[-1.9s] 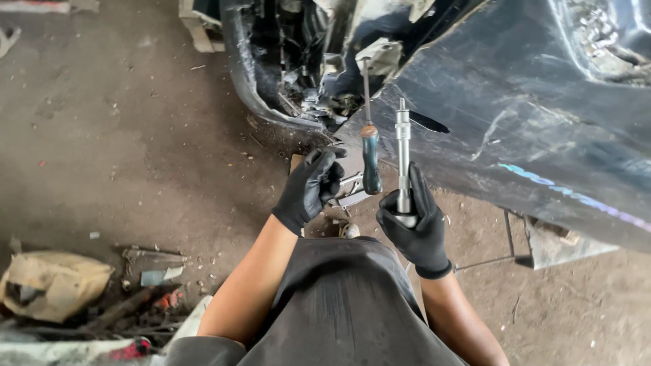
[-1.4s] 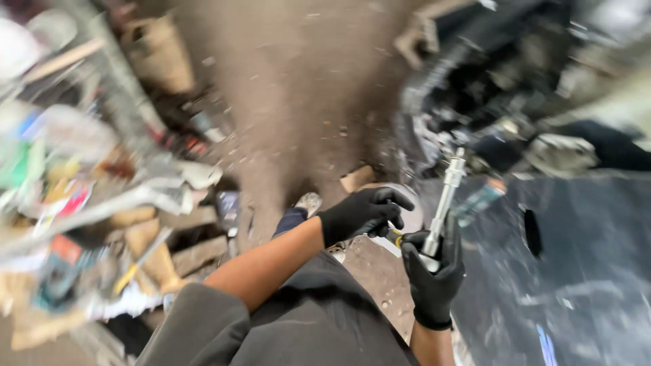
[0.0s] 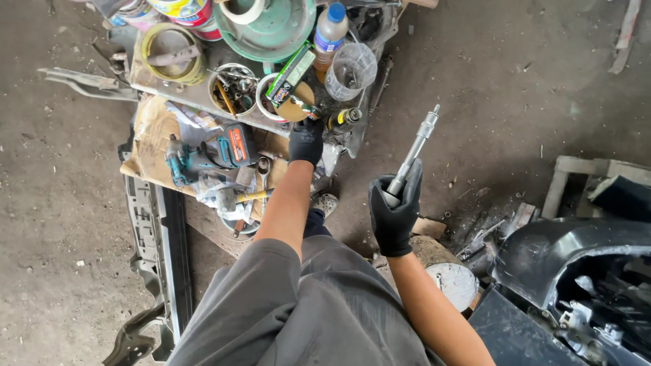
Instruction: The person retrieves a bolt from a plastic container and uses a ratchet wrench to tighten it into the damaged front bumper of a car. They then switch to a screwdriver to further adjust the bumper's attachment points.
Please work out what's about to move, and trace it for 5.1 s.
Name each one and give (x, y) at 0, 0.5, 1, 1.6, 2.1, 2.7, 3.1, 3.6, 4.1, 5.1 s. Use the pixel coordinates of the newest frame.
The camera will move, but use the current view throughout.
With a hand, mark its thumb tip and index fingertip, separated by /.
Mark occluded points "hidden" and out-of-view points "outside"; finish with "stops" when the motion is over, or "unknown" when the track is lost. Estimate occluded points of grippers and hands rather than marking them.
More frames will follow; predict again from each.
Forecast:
ratchet wrench with socket extension: (407, 166) (393, 169) (439, 175) (631, 348) outside outside outside outside outside outside
small silver bolt: (436, 109) (422, 111) (477, 116) outside outside outside outside outside outside hidden
left hand: (316, 128)/(320, 121) (309, 140)/(299, 118) (354, 151)/(357, 138) (615, 314)/(633, 312) outside outside outside outside outside outside
right hand: (375, 185)/(418, 159) (366, 187)/(404, 161) (409, 197)/(465, 179) (591, 324)/outside outside outside outside outside outside outside

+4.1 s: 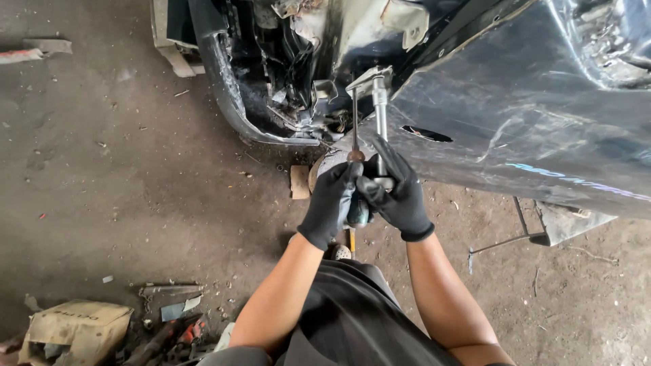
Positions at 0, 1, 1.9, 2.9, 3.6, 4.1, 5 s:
ratchet wrench with socket extension: (381, 147) (386, 122) (389, 130) (378, 112) (374, 116) (375, 124) (390, 118)
teal-handled screwdriver: (356, 163) (362, 146) (359, 138) (359, 138) (359, 138) (351, 144) (349, 134)
left hand: (352, 167)/(363, 173) (365, 153)/(377, 162) (359, 85)/(322, 33) (355, 69)/(315, 36) (357, 64)/(321, 32) (362, 211)/(354, 206) (342, 171)/(352, 181)
right hand: (363, 182)/(380, 135) (375, 157)/(394, 121) (372, 173)/(397, 114) (349, 154)/(383, 93) (346, 154)/(377, 104) (356, 157)/(384, 114) (370, 148)/(398, 103)

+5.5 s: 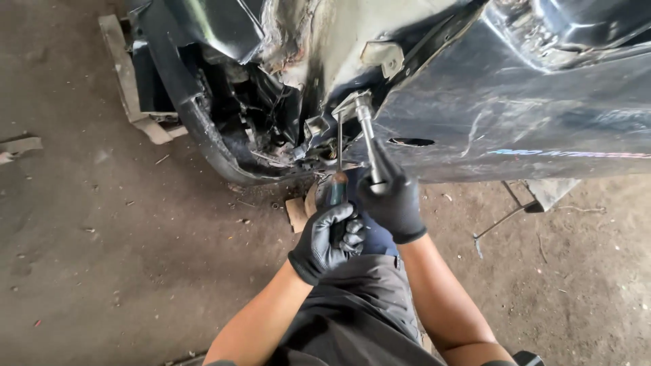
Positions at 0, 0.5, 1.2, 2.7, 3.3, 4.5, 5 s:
ratchet wrench with socket extension: (373, 158) (372, 159) (375, 160) (379, 158) (377, 171) (388, 161) (387, 166)
teal-handled screwdriver: (340, 183) (336, 183) (341, 189) (355, 184) (351, 185) (345, 189) (357, 187)
left hand: (347, 209)/(345, 218) (349, 210)/(348, 207) (353, 180)/(360, 184) (371, 155)/(388, 158) (370, 158)/(389, 166) (369, 160)/(388, 165) (383, 169)/(397, 176)
right hand: (363, 181)/(376, 139) (361, 188)/(373, 140) (373, 184)/(381, 147) (378, 187)/(393, 166) (387, 194)/(391, 178) (410, 187)/(402, 173) (388, 195)/(401, 177)

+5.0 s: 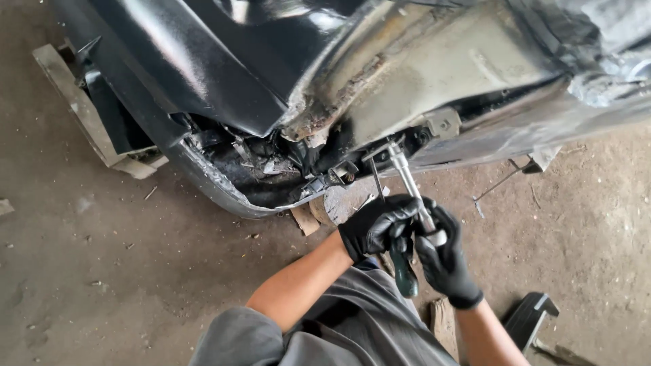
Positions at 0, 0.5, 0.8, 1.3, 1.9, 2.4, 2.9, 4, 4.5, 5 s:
ratchet wrench with socket extension: (419, 201) (418, 192) (413, 194) (421, 203) (415, 202) (419, 216) (420, 219) (419, 208) (411, 213) (422, 205)
teal-handled screwdriver: (393, 230) (384, 228) (384, 231) (396, 230) (394, 232) (392, 236) (388, 236) (395, 238) (385, 240) (393, 247)
left hand: (415, 206)/(429, 206) (402, 196)/(415, 195) (403, 195)/(418, 192) (412, 197)/(427, 188) (406, 200)/(423, 195) (402, 203)/(416, 202) (402, 204)/(417, 203) (412, 206)/(428, 204) (404, 209)/(417, 206) (410, 209)/(431, 206)
right hand: (431, 236)/(435, 208) (418, 225)/(427, 202) (447, 215)/(425, 197) (419, 243)/(430, 211) (429, 233)/(419, 206) (427, 241)/(443, 216) (428, 247)/(450, 217) (423, 250)/(431, 220) (414, 252)/(422, 228) (415, 250)/(424, 222)

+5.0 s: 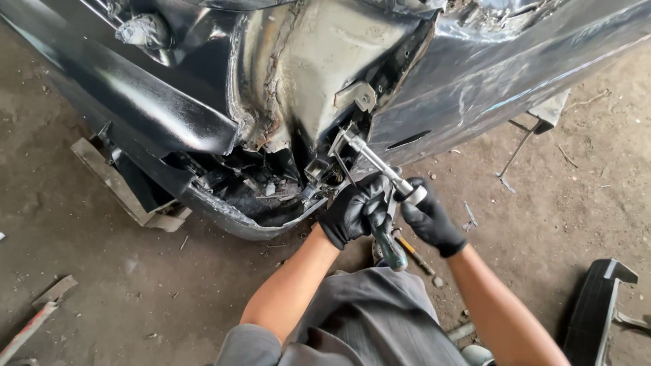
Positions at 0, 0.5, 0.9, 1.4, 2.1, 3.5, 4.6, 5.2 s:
ratchet wrench with socket extension: (392, 175) (394, 178) (388, 176) (395, 173) (386, 166) (396, 158) (415, 152) (419, 156)
teal-handled screwdriver: (371, 220) (371, 218) (370, 212) (370, 216) (371, 207) (390, 188) (395, 193) (412, 196)
left hand: (378, 180)/(399, 174) (379, 180)/(397, 173) (380, 177)/(397, 175) (381, 178)/(391, 181) (380, 170)/(388, 173) (372, 162)/(380, 153) (368, 160)/(379, 149) (386, 144)/(382, 130)
right hand: (393, 219)/(399, 192) (397, 206)/(409, 181) (400, 203)/(401, 184) (414, 192)/(404, 184) (395, 204)/(402, 171) (445, 182)/(436, 161) (460, 173)/(453, 153) (471, 181)/(461, 159)

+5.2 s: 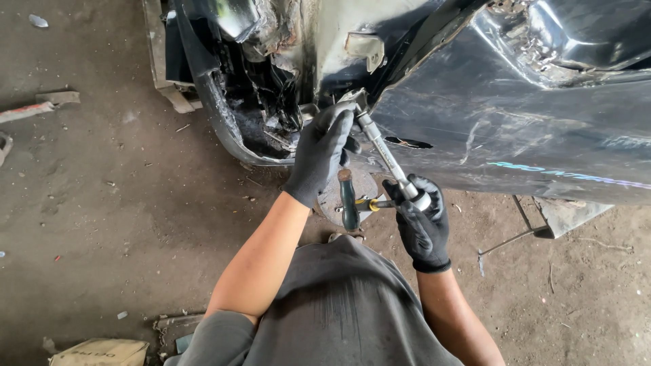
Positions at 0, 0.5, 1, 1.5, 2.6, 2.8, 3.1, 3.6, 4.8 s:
ratchet wrench with socket extension: (398, 172) (417, 196) (425, 211) (389, 224) (366, 202) (366, 197) (358, 191) (358, 191) hidden
teal-handled screwdriver: (345, 179) (345, 179) (345, 179) (345, 179) (345, 179) (345, 179) (345, 179) (345, 179) (308, 170)
small silver bolt: (357, 110) (388, 142) (397, 168) hidden (381, 218) (378, 232) (369, 222) hidden hidden
left hand: (347, 116)/(356, 106) (384, 146)/(398, 139) (394, 157)/(394, 155) (363, 176)/(366, 173) (374, 197)/(376, 198) (372, 212)/(372, 211) (361, 216)/(363, 215) (353, 223)/(355, 218) (319, 162)/(327, 181)
right hand: (408, 204)/(414, 181) (438, 233)/(449, 206) (458, 249)/(452, 219) (419, 236)/(407, 214) (378, 193)/(370, 186) (374, 189)/(374, 181) (397, 204)/(398, 195) (377, 230)/(379, 214) (335, 109)/(340, 96)

